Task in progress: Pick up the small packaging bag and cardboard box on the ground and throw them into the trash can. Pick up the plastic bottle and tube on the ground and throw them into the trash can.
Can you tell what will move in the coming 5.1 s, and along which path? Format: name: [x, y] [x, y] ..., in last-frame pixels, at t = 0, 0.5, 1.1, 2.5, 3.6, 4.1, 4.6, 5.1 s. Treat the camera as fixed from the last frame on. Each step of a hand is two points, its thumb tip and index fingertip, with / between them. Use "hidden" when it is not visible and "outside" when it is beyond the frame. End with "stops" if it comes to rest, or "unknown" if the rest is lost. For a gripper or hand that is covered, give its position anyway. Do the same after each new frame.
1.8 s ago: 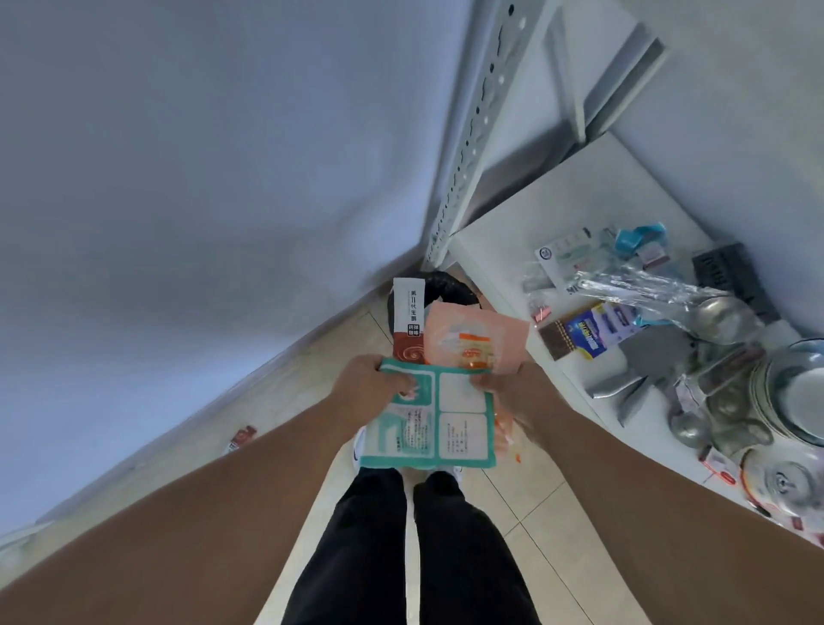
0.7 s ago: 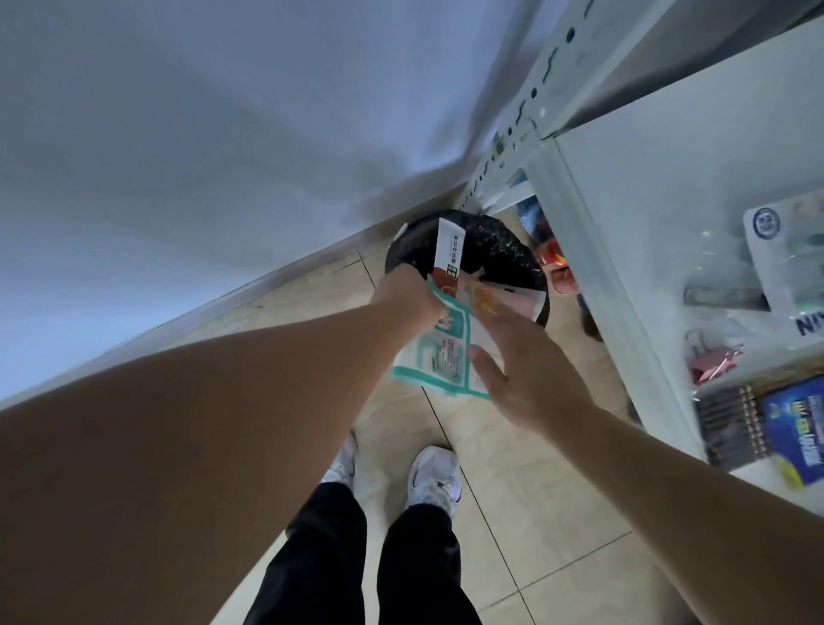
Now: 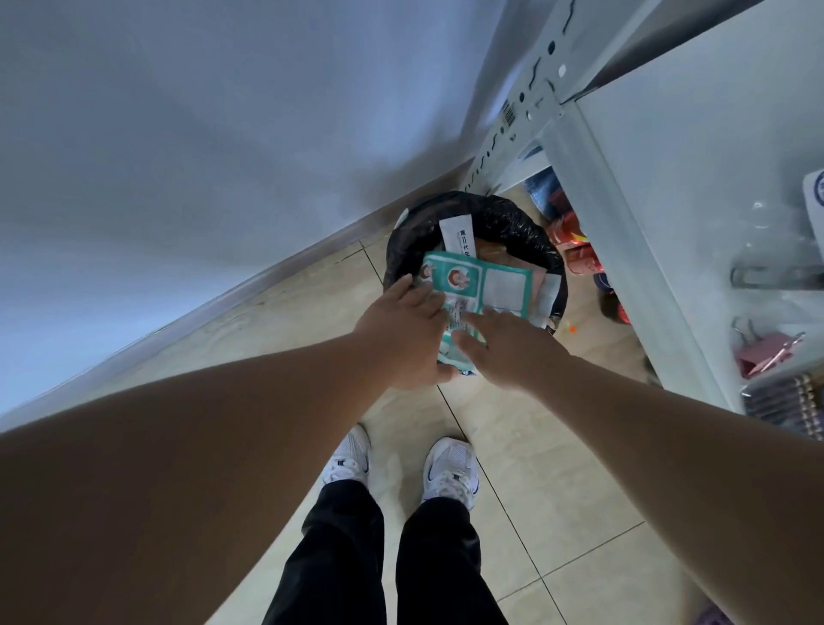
small clear and orange wrapper: hidden hidden [159, 508] [159, 508] [159, 508] [159, 508] [160, 501] [51, 608]
small bottle with red and white label: hidden hidden [175, 478] [175, 478] [171, 478] [150, 448] [146, 441] [70, 514]
white and brown tube: [159, 413] [159, 413] [159, 413] [159, 413] [159, 413] [150, 414] [144, 411] [78, 479]
left hand: [461, 365]/[448, 301] [461, 370]/[454, 317] [329, 533]/[295, 437] outside [138, 557]/[134, 558] [145, 525]/[150, 522] [165, 519]/[154, 521] [57, 610]/[49, 622]
right hand: [456, 330]/[464, 308] [468, 337]/[478, 323] [396, 474]/[404, 406] outside [152, 516]/[140, 432] [144, 484]/[144, 436] [141, 474]/[129, 428] [35, 556]/[67, 518]

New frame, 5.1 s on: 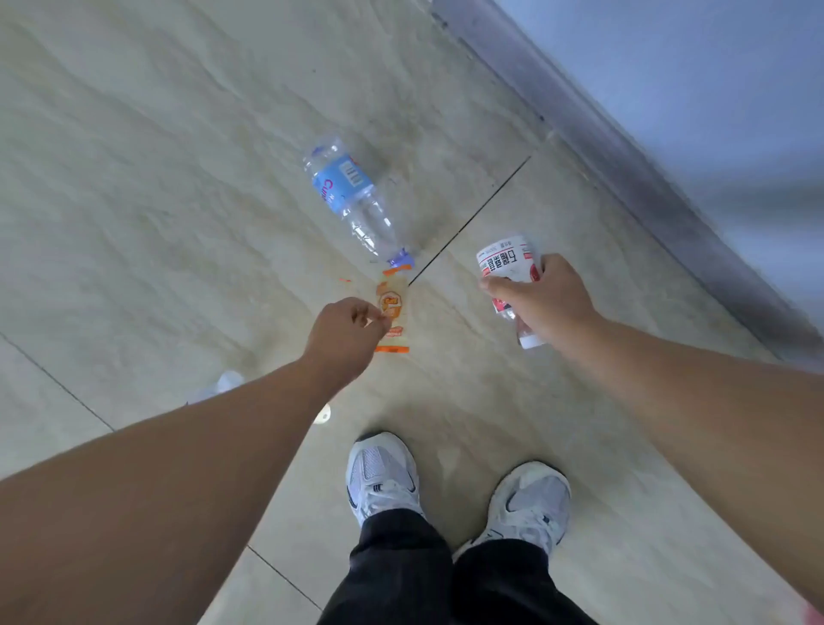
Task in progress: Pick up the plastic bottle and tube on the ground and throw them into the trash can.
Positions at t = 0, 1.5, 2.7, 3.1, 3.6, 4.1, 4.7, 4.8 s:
small clear and orange wrapper: [391, 308] [308, 367] hidden hidden hidden outside outside outside
small bottle with red and white label: [512, 281] [369, 367] hidden hidden hidden outside outside outside
white and brown tube: [534, 258] [381, 424] hidden hidden hidden outside outside outside
clear bottle with light blue label and blue cap: [357, 205] [370, 297] hidden hidden hidden outside outside outside
clear bottle with dark blue label and white cap: [216, 388] [332, 421] hidden hidden hidden outside outside outside
left hand: [391, 317]/[382, 321] [309, 385]/[303, 367] unknown
right hand: [483, 282]/[507, 281] [321, 387]/[345, 351] unknown

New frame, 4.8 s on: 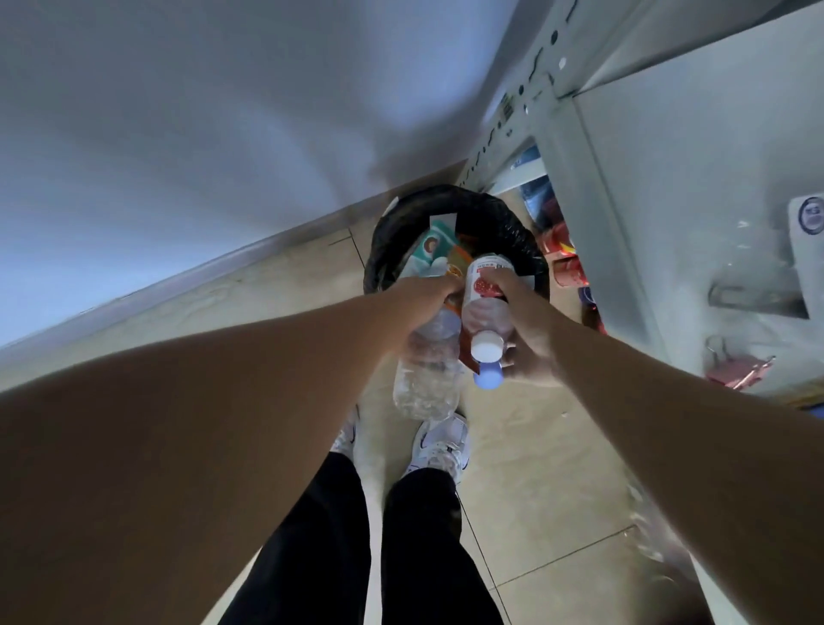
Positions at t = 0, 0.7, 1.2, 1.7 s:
small bottle with red and white label: [488, 300] [492, 272] [491, 264] [503, 271]
white and brown tube: [466, 348] [473, 331] [479, 323] [488, 327]
clear bottle with dark blue label and white cap: [430, 345] [437, 323] [437, 315] [443, 310]
left hand: [470, 283]/[453, 304] [457, 297]/[443, 306] [462, 290]/[442, 298] [466, 288]/[434, 279]
right hand: [479, 275]/[464, 316] [476, 277]/[466, 304] [492, 296]/[489, 315] [492, 290]/[514, 311]

